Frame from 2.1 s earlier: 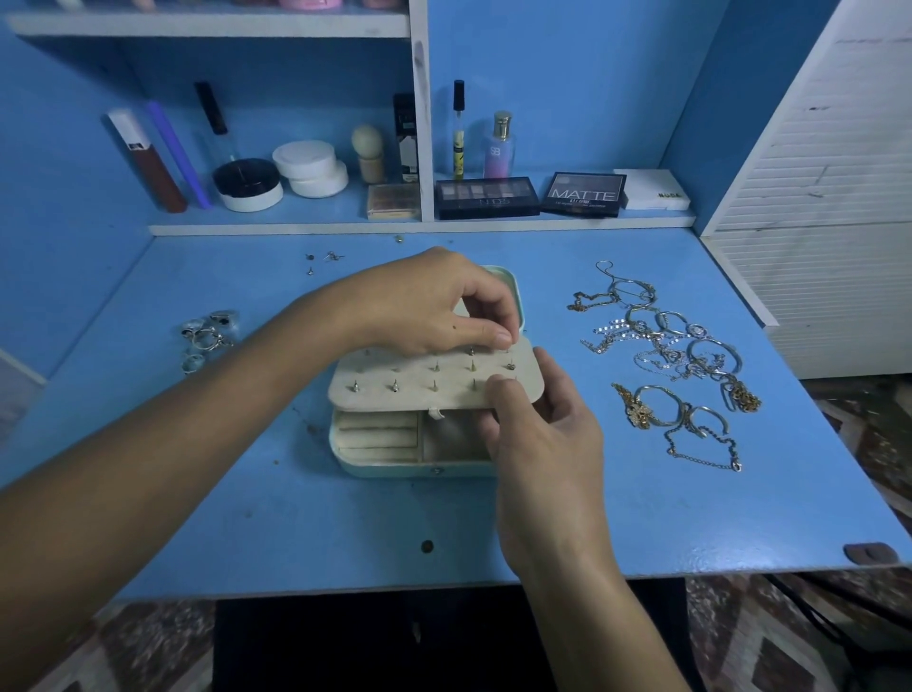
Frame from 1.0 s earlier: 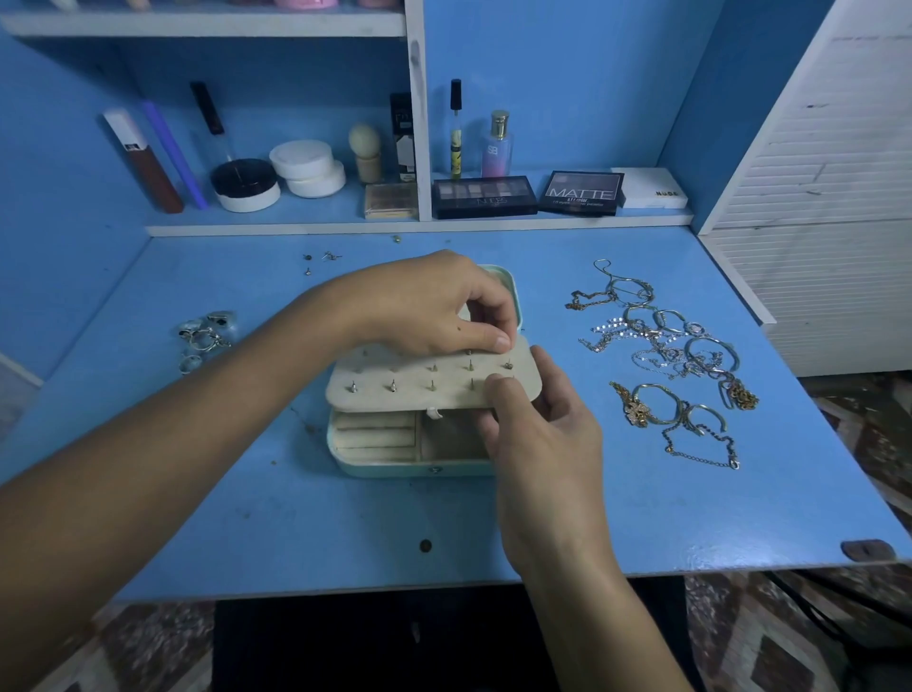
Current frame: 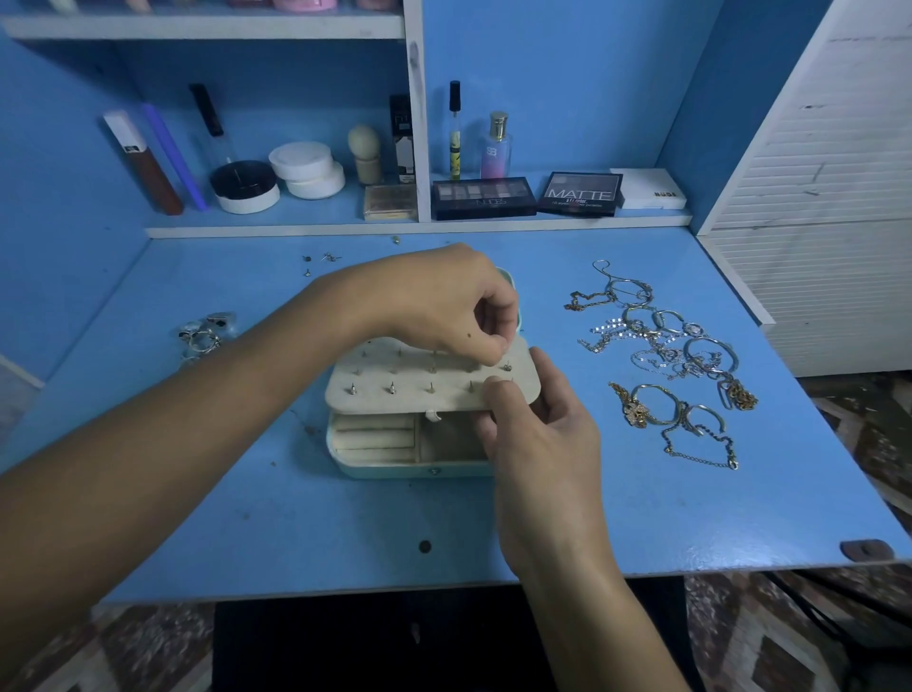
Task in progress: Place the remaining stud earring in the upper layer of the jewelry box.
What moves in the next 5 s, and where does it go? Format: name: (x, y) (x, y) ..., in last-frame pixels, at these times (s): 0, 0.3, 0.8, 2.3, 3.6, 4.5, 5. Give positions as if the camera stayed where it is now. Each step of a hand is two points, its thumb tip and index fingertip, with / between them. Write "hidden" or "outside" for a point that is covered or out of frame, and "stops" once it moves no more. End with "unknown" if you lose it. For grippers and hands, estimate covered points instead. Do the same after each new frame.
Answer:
cream earring panel of the jewelry box: (433, 375) (433, 377) (431, 366) (431, 277) (436, 299) (425, 295) (421, 296)
left hand: (504, 344)/(507, 349) (499, 352)/(505, 352) (484, 318)/(490, 319) (348, 265)/(350, 235) (364, 306)/(366, 287) stops
right hand: (488, 390)/(478, 354) (483, 386)/(488, 342) (482, 374)/(475, 343) (528, 229)/(512, 234) (493, 248)/(485, 256) (324, 240)/(316, 240) (315, 255)/(304, 257)

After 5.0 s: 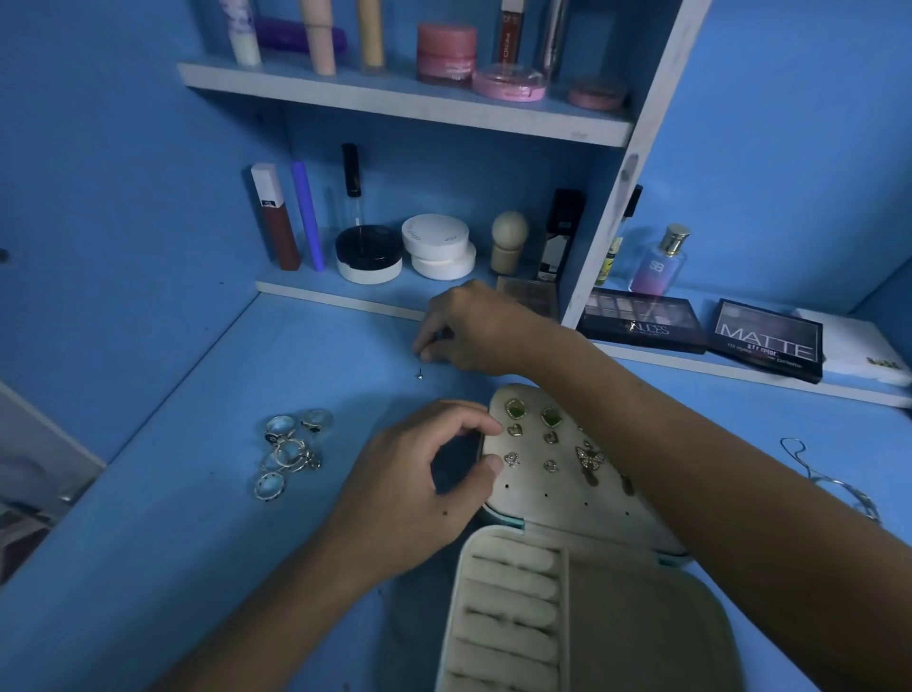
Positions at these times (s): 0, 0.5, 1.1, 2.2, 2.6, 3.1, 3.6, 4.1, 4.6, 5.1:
cream earring panel of the jewelry box: (576, 469) (577, 469) (581, 469) (591, 461) (590, 458) (594, 463) (584, 459) (581, 458) (585, 457) (608, 467)
small dark stud earring: (419, 355) (420, 354) (434, 320) (705, 446) (698, 492) (682, 503) (664, 507) stops
left hand: (496, 461)/(500, 431) (500, 459)/(503, 432) (499, 460)/(504, 436) (484, 426)/(506, 408) (492, 407)/(526, 364) (494, 422)/(531, 375) (489, 414)/(519, 375) (481, 412)/(519, 375) (486, 412)/(521, 375) (500, 410)/(530, 373)
right hand: (430, 352)/(417, 350) (442, 346)/(421, 353) (450, 317)/(443, 321) (723, 462)/(703, 440) (717, 506)/(710, 504) (699, 517)/(702, 522) (686, 525)/(673, 514) (683, 528)/(663, 509) (727, 528)/(710, 521) (710, 562)/(701, 534)

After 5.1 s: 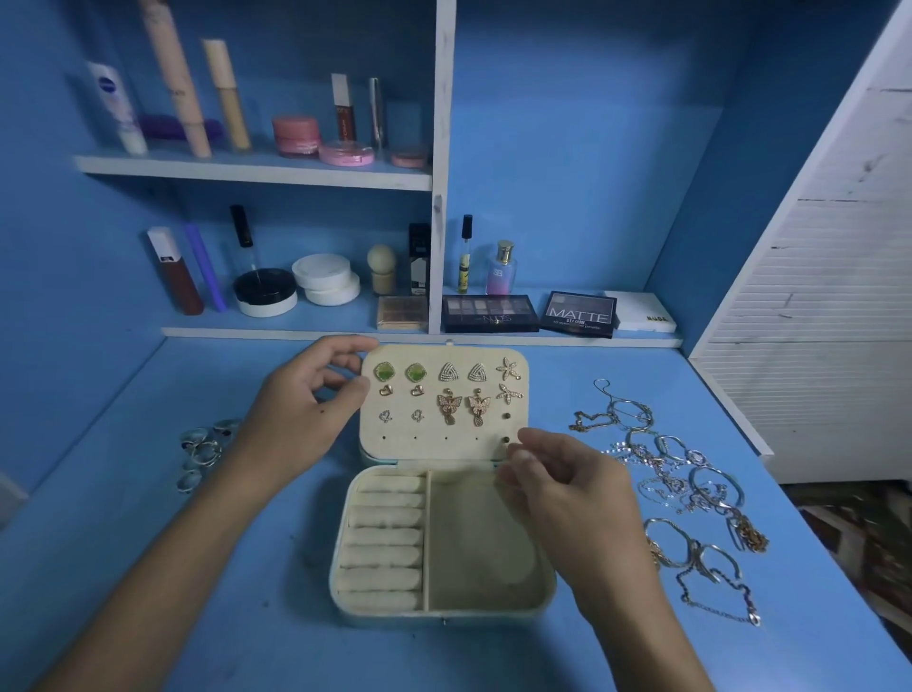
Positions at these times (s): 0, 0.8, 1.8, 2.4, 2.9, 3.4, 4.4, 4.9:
cream earring panel of the jewelry box: (445, 404) (451, 432) (444, 510) stops
tiny metal earring back: (405, 349) (405, 349) (405, 349) (405, 349) (405, 349) (410, 349) (414, 337) (439, 341)
left hand: (367, 380)/(379, 347) (359, 412)/(361, 408) (336, 535)/(348, 539) (382, 349)/(396, 346) (393, 352)/(412, 347) (402, 349)/(411, 345) (402, 338)/(405, 339) (430, 339)/(438, 344)
right hand: (518, 453)/(511, 436) (539, 427)/(562, 419) (497, 521)/(501, 474) (497, 523)/(498, 469) (497, 524)/(511, 461) (496, 525)/(512, 460) (496, 525)/(518, 459) (496, 526)/(525, 454)

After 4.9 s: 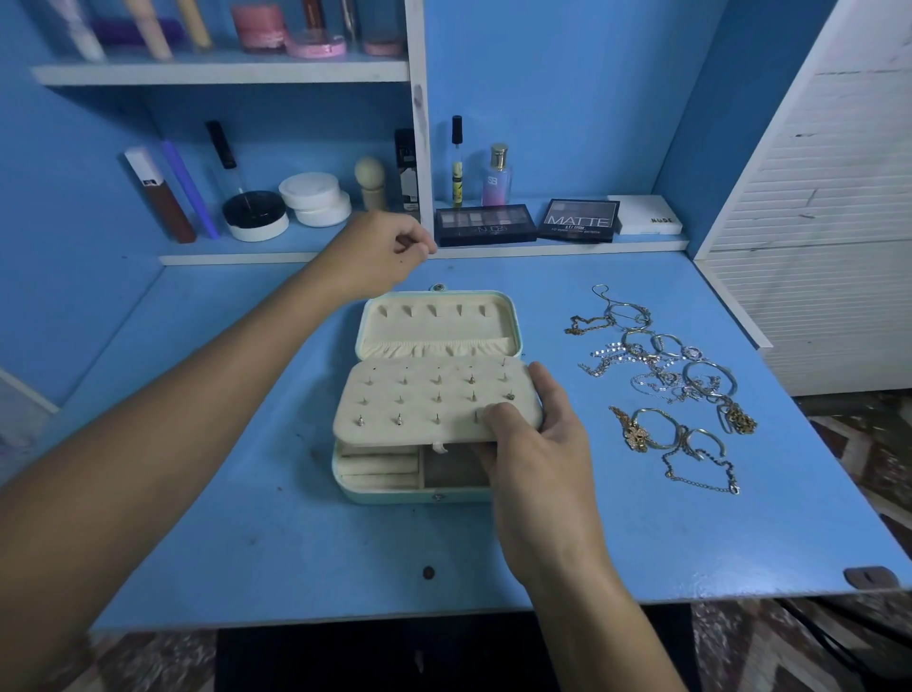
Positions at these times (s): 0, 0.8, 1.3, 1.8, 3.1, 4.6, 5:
tiny metal earring back: (430, 251) (472, 302) (496, 335) (505, 351) (509, 358) stops
left hand: (421, 249)/(429, 255) (465, 306)/(472, 303) (493, 332)/(497, 336) (500, 347)/(507, 348) (508, 353)/(513, 355) (506, 355)/(507, 360) (500, 352)/(505, 357)
right hand: (485, 413)/(514, 349) (487, 411)/(498, 360) (485, 410)/(507, 348) (486, 408)/(506, 363) (484, 409)/(507, 356) (488, 410)/(520, 352) (489, 410)/(521, 350)

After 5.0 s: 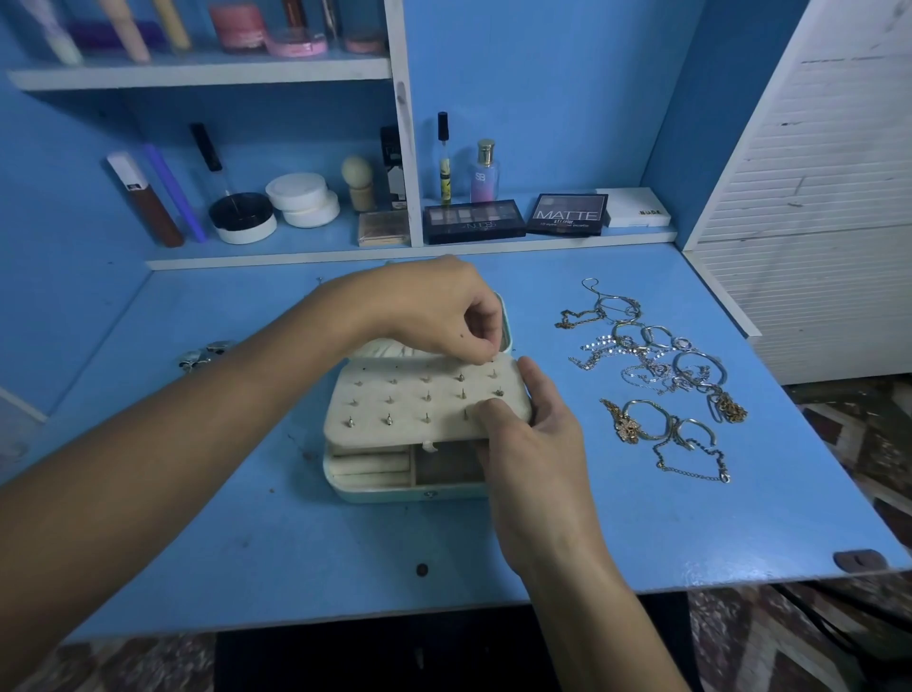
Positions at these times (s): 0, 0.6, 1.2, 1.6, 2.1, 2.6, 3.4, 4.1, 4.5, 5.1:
cream earring panel of the jewelry box: (428, 399) (428, 400) (420, 382) (423, 329) (422, 306) (421, 303) (428, 323) (423, 319) (418, 321) (414, 319)
left hand: (489, 348)/(495, 353) (483, 359)/(492, 362) (422, 299)/(432, 301) (357, 289)/(363, 296) (333, 269)/(346, 267) (341, 291)/(347, 258) (355, 326)/(361, 308) stops
right hand: (479, 406)/(511, 345) (476, 406)/(511, 345) (492, 353)/(513, 334) (497, 322)/(501, 316) (481, 318)/(512, 304) (505, 224)/(496, 208) (464, 279)/(459, 287) (376, 237)/(367, 239) (336, 265)/(322, 270) (328, 271)/(316, 279)

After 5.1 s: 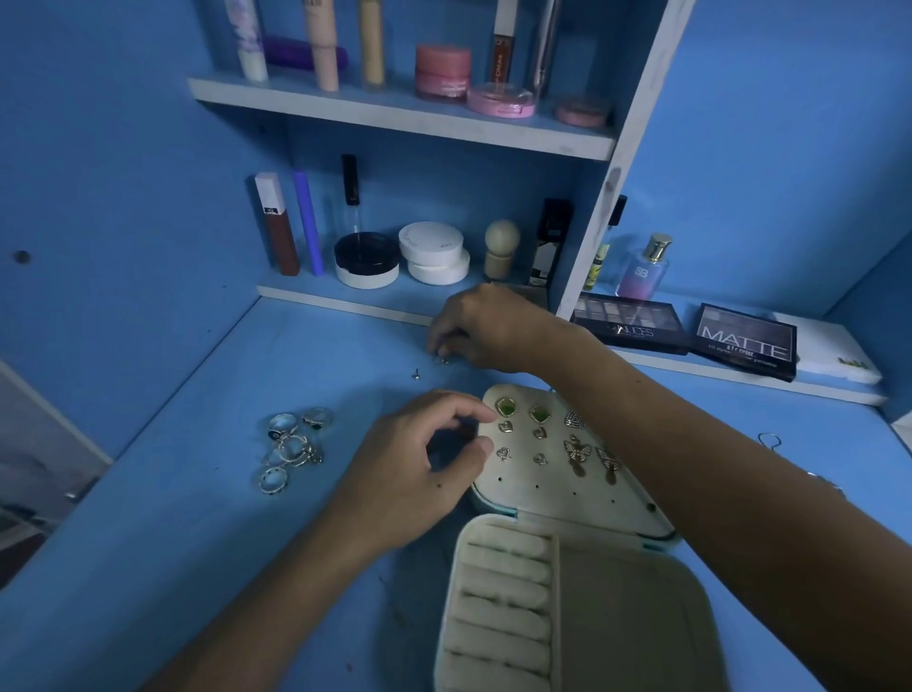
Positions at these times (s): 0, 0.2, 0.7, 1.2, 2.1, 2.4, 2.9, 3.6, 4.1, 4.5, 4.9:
cream earring panel of the jewelry box: (567, 461) (567, 462) (574, 459) (573, 460) (581, 456) (578, 451) (578, 450) (575, 454) (581, 453) (585, 451) (606, 468)
small silver stud earring: (435, 354) (436, 349) (494, 339) (628, 389) (658, 501) (651, 509) (643, 516) (663, 512) (664, 540) (663, 542) hidden
left hand: (487, 443)/(498, 421) (485, 442)/(495, 420) (482, 441)/(494, 423) (482, 444)/(497, 425) (497, 446)/(504, 412) (488, 442)/(502, 380) (485, 441)/(502, 381) (487, 443)/(504, 386) (489, 444)/(508, 380) (489, 436)/(506, 369) (498, 422)/(509, 391)
right hand: (447, 345)/(431, 350) (452, 341)/(441, 350) (501, 335)/(498, 335) (625, 390)/(610, 378) (644, 501)/(632, 493) (641, 503)/(633, 493) (634, 511)/(625, 501) (650, 496)/(632, 483) (649, 521)/(625, 493) (656, 529)/(647, 473) (657, 512)/(759, 463)

